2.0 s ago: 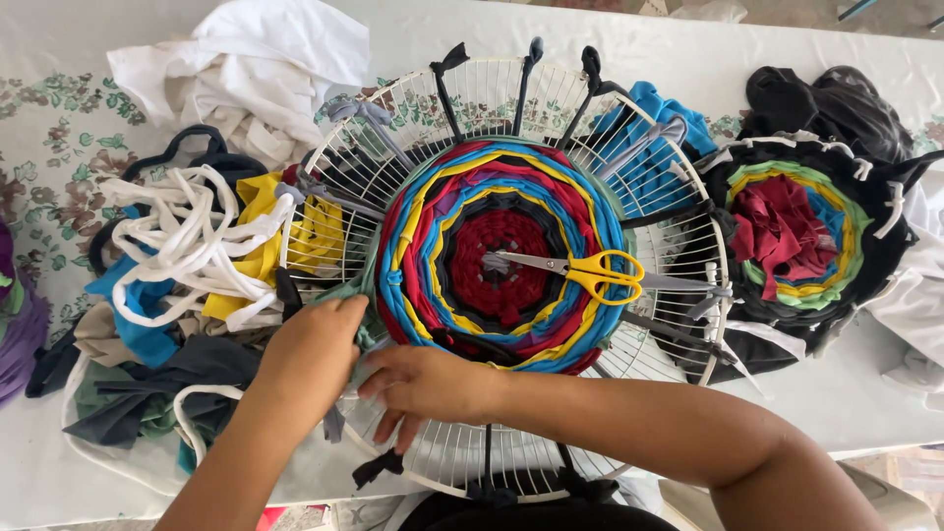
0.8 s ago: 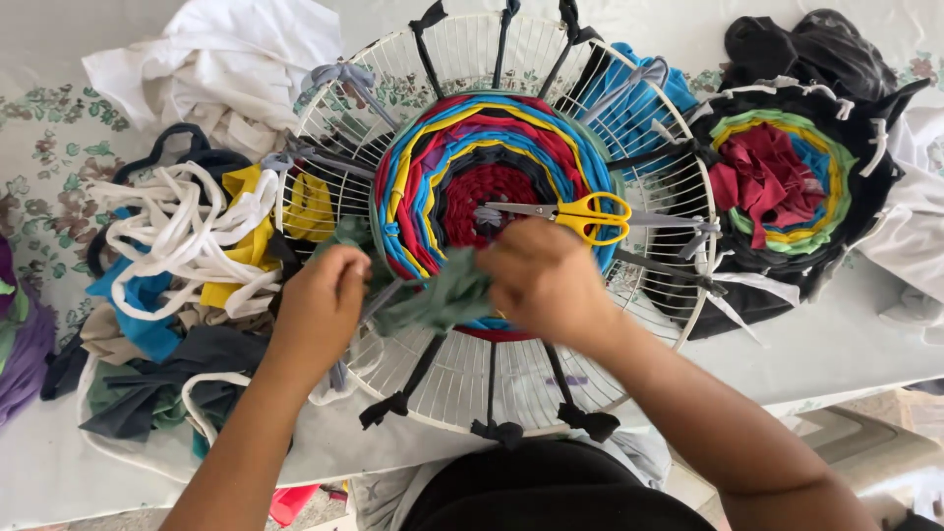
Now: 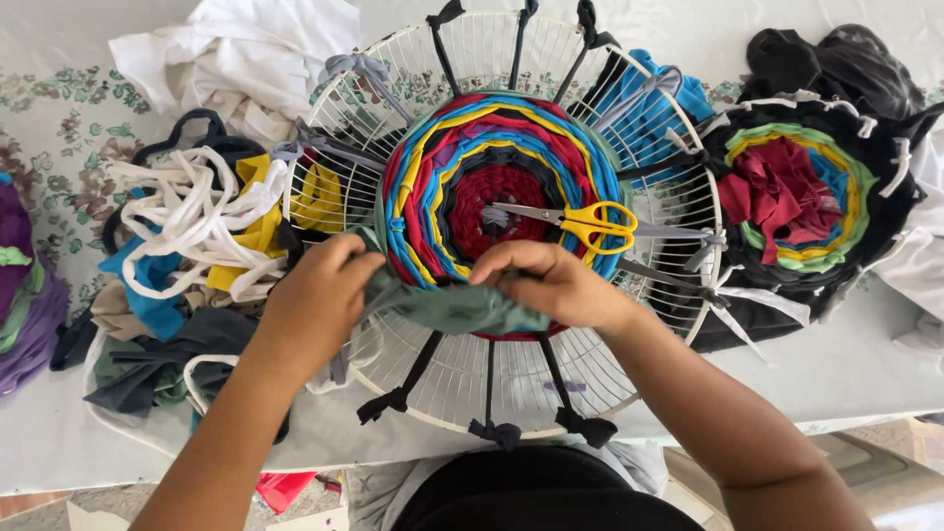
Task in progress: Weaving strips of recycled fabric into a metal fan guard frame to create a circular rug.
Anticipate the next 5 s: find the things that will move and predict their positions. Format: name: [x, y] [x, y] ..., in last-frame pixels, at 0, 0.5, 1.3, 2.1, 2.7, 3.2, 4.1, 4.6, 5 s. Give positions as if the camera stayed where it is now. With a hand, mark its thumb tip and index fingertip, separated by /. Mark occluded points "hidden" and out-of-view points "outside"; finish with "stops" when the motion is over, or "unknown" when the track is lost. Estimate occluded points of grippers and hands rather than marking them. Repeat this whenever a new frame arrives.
white wire fan guard with woven rug: [501, 224] [501, 224] [501, 224] [501, 224] [498, 221] [493, 203] stops
sage green fabric strip: [450, 305] [415, 308] [411, 323] [422, 341] [453, 353] [406, 306] [439, 333] [427, 326] [478, 341]
left hand: [359, 283]/[375, 254] [375, 286]/[392, 289] [367, 259]/[363, 260] [369, 271]/[376, 263] [421, 360]/[413, 341] [376, 296]/[379, 279] [412, 354]/[418, 330] [422, 316]/[426, 277] [442, 341]/[447, 304]
right hand: [506, 293]/[480, 283] [458, 334]/[449, 322] [444, 318]/[428, 302] [444, 346]/[416, 306] [506, 363]/[464, 347] [451, 343]/[435, 311] [478, 357]/[459, 346] [455, 371]/[426, 331] [536, 349]/[502, 347]

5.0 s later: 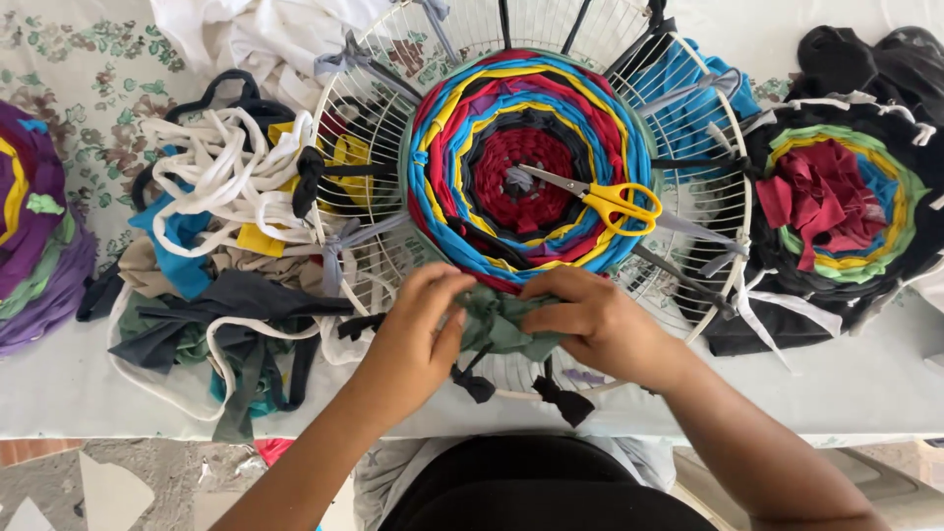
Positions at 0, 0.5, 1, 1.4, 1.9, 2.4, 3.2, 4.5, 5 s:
sage green fabric strip: [501, 322] [567, 257] [537, 269] [538, 268] [542, 271] [543, 273] [523, 279] [510, 312] [572, 314]
left hand: [464, 319]/[473, 281] [445, 301]/[442, 254] [435, 273]/[422, 257] [414, 278]/[421, 252] [420, 278]/[396, 223] [441, 288]/[446, 253] [436, 292]/[438, 280] [437, 291]/[447, 271] [537, 348]/[561, 263]
right hand: [559, 334]/[526, 328] [591, 309]/[565, 263] [482, 334]/[490, 321] [488, 325]/[468, 304] [476, 321]/[479, 306] [466, 333]/[480, 320] [540, 324]/[554, 315] [564, 330]/[534, 293] [592, 321]/[581, 301]

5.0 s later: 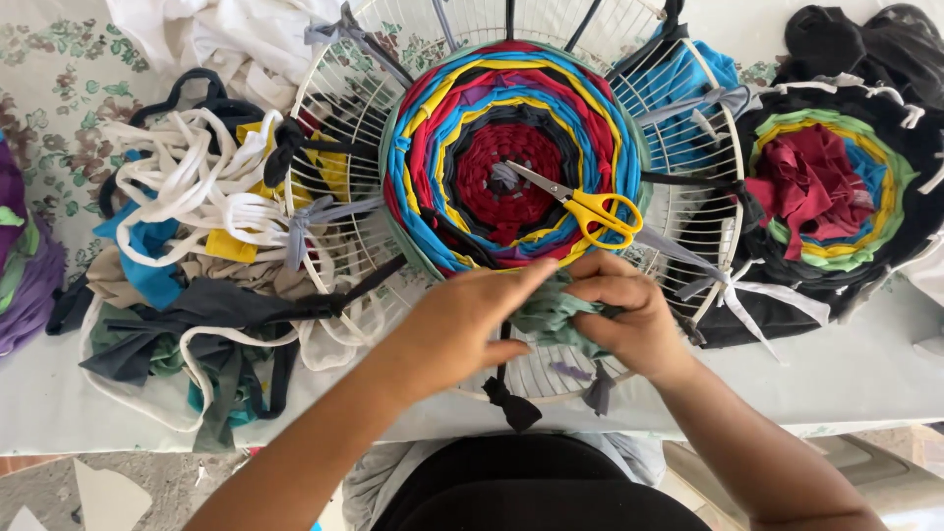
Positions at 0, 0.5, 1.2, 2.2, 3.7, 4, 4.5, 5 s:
white wire fan guard with woven rug: [513, 176] [512, 187] [493, 192] [495, 198] [532, 166] stops
sage green fabric strip: [558, 314] [582, 343] [544, 341] [590, 324] [506, 305] [494, 302] [527, 313] [635, 291]
left hand: [522, 351]/[543, 263] [568, 370]/[591, 312] [513, 331]/[515, 331] [482, 350]/[502, 325] [477, 337]/[482, 304] [464, 313]/[467, 281] [466, 310]/[479, 268] [506, 312]/[512, 270]
right hand: [579, 320]/[567, 301] [642, 291]/[622, 284] [556, 381]/[524, 308] [646, 308]/[607, 308] [549, 325]/[548, 307] [505, 369]/[494, 322] [549, 340]/[528, 313] [651, 276]/[650, 263]

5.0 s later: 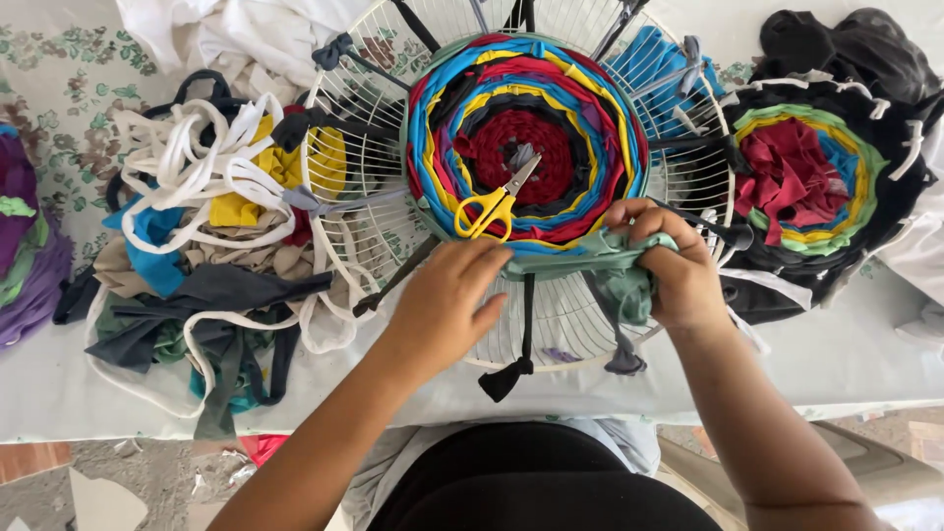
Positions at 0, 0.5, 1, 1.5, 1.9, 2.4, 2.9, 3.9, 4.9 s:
sage green fabric strip: [622, 271] [597, 267] [567, 289] [515, 283] [565, 309] [631, 289] [613, 285] [554, 305] [579, 280]
left hand: [499, 290]/[503, 250] [618, 342]/[589, 231] [538, 319]/[553, 301] [510, 321]/[520, 287] [500, 324]/[496, 274] [483, 317]/[491, 280] [540, 320]/[538, 239] [541, 301]/[540, 296] [483, 290]/[490, 275]
right hand: [638, 257]/[635, 243] [600, 278]/[597, 264] [606, 301]/[587, 286] [533, 350]/[530, 273] [580, 319]/[574, 278] [634, 257]/[614, 249] [620, 251]/[601, 241] [575, 323]/[559, 277] [631, 269]/[603, 256]

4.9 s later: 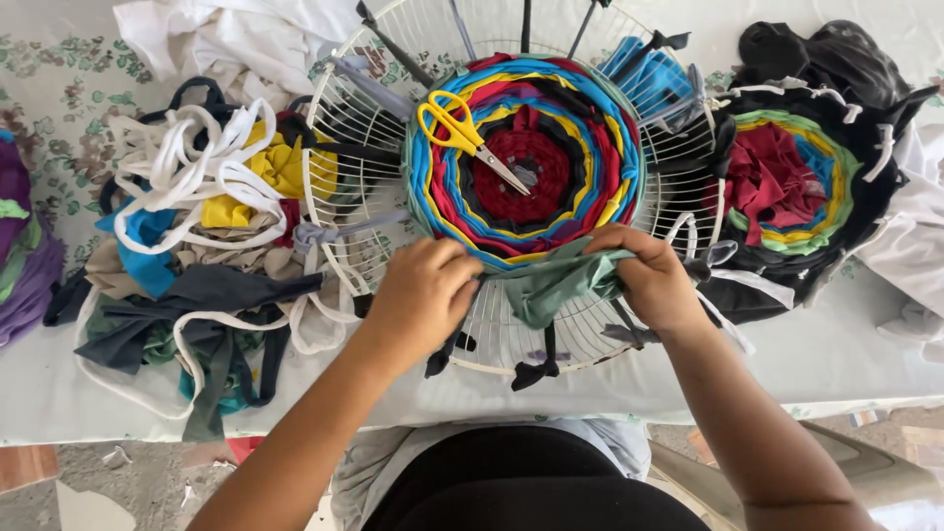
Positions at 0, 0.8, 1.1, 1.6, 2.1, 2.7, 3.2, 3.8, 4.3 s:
sage green fabric strip: [563, 280] [587, 303] [563, 312] [545, 303] [591, 289] [583, 311] [561, 295] [581, 290] [634, 262]
left hand: [469, 290]/[475, 274] [565, 333]/[577, 292] [539, 330]/[546, 313] [531, 325]/[528, 301] [503, 302]/[512, 281] [458, 302]/[464, 292] [474, 290]/[473, 286] [479, 296]/[490, 271] [634, 301]/[629, 228]
right hand: [614, 269]/[586, 256] [624, 258]/[600, 254] [596, 290]/[573, 271] [561, 327]/[534, 273] [621, 313]/[579, 288] [634, 309]/[607, 319] [575, 303]/[564, 300] [608, 308]/[599, 298] [640, 261]/[643, 243]

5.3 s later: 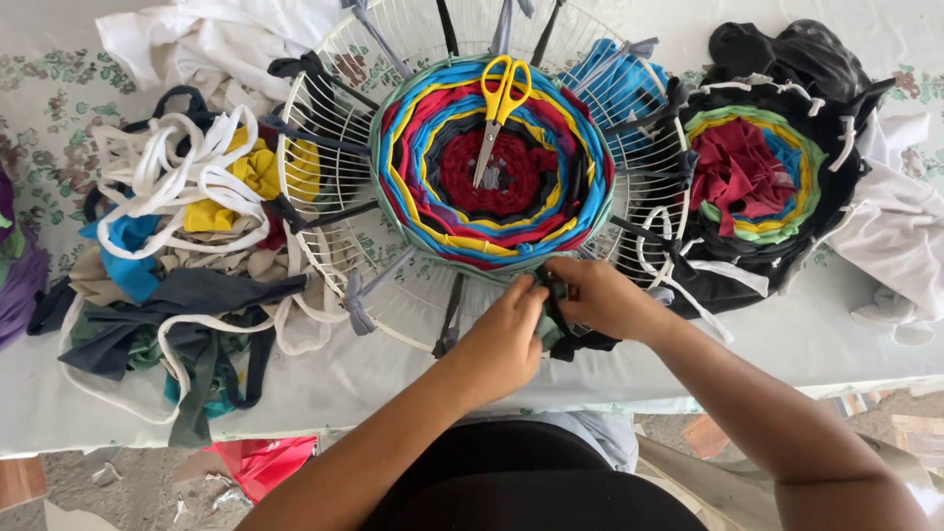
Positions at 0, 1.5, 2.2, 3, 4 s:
sage green fabric strip: [549, 317] [546, 285] [603, 281] [639, 241] [550, 298]
left hand: [535, 334]/[539, 286] [392, 251]/[396, 231] [502, 250]/[496, 216] [637, 253]/[628, 225] [495, 322]/[495, 306]
right hand: [565, 311]/[550, 286] [560, 309]/[557, 300] [627, 251]/[626, 254] [636, 249]/[629, 249] [595, 271]/[566, 253]

